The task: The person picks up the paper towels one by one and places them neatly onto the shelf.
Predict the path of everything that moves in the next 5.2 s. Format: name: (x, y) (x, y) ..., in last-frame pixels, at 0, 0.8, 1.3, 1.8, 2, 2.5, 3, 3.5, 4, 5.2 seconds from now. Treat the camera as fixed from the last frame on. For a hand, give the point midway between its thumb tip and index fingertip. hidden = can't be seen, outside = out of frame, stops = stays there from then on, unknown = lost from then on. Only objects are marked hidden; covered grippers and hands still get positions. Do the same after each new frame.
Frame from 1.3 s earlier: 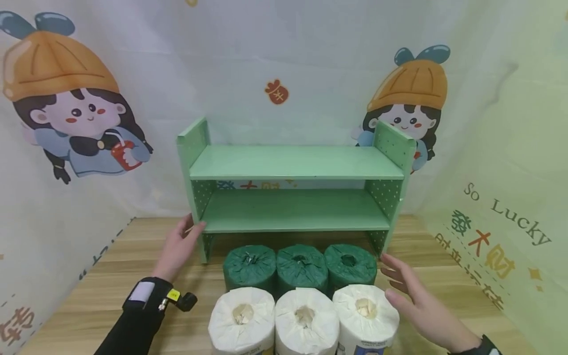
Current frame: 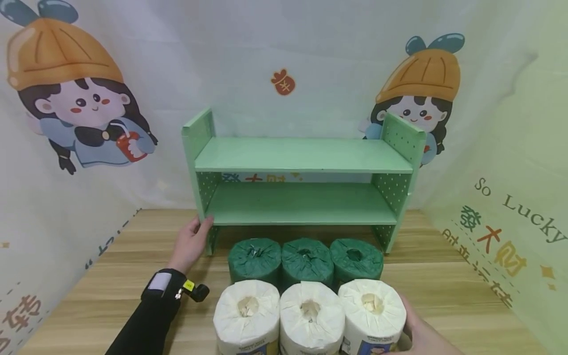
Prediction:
white wrapped paper roll: (371, 319) (372, 320) (373, 320) (379, 318) (382, 319) (391, 308) (387, 280) (344, 242) (307, 222) (280, 198)
right hand: (366, 305) (365, 307) (366, 306) (373, 305) (376, 305) (389, 291) (380, 262) (340, 228) (305, 212) (278, 198)

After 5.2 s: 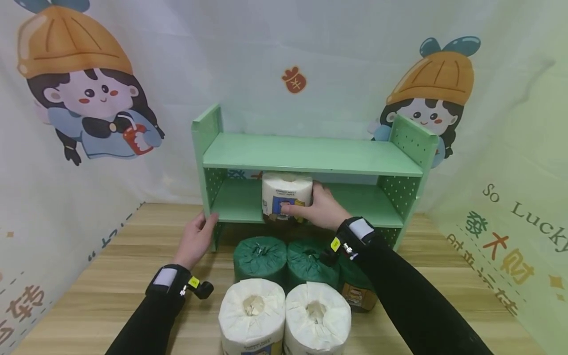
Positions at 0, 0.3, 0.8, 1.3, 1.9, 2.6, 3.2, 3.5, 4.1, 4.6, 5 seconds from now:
white wrapped paper roll: (287, 197) (278, 196) (265, 191) (253, 188) stops
right hand: (284, 197) (275, 192) (274, 185) (266, 189) (267, 191) (308, 216) (330, 264) (336, 289) (322, 310) (321, 307) (323, 318)

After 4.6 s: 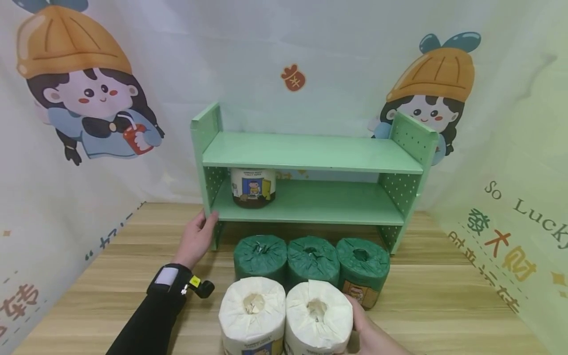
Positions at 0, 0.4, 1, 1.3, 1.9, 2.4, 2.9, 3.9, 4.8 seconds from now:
white wrapped paper roll: (319, 323) (324, 328) (327, 331) (329, 333) (332, 331) (334, 328) (336, 323) (345, 296) (336, 234)

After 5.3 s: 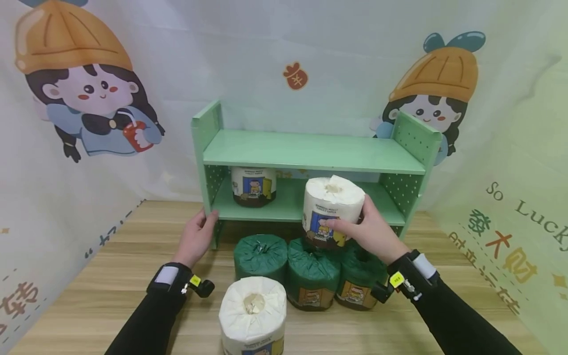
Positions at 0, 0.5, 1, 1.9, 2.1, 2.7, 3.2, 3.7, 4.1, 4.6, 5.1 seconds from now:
white wrapped paper roll: (332, 212) (326, 205) (321, 199) (310, 189) stops
right hand: (325, 202) (322, 198) (320, 196) (307, 183) (307, 183) (309, 185) (318, 183) (316, 197) (309, 227) (287, 278) (269, 297)

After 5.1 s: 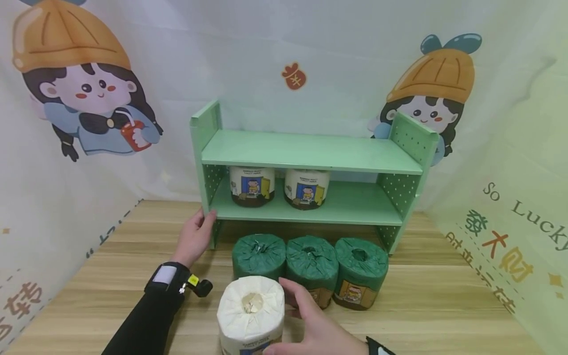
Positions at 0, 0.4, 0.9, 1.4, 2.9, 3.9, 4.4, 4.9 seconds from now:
white wrapped paper roll: (251, 319) (251, 319) (253, 321) (258, 327) (285, 322) (322, 278) (348, 242) (364, 222)
right hand: (268, 297) (261, 301) (261, 304) (264, 312) (288, 302) (322, 260) (344, 229) (358, 211)

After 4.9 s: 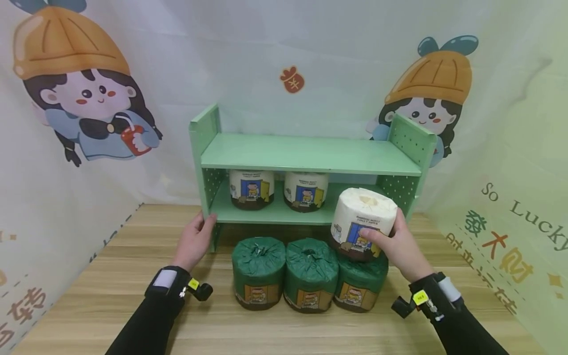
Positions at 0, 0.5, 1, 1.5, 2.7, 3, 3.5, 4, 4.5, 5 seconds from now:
white wrapped paper roll: (363, 224) (367, 215) (365, 204) (363, 197) stops
right hand: (358, 213) (360, 205) (362, 198) (359, 191) (358, 187) (358, 189) (373, 194) (399, 202) (383, 212) (383, 218)

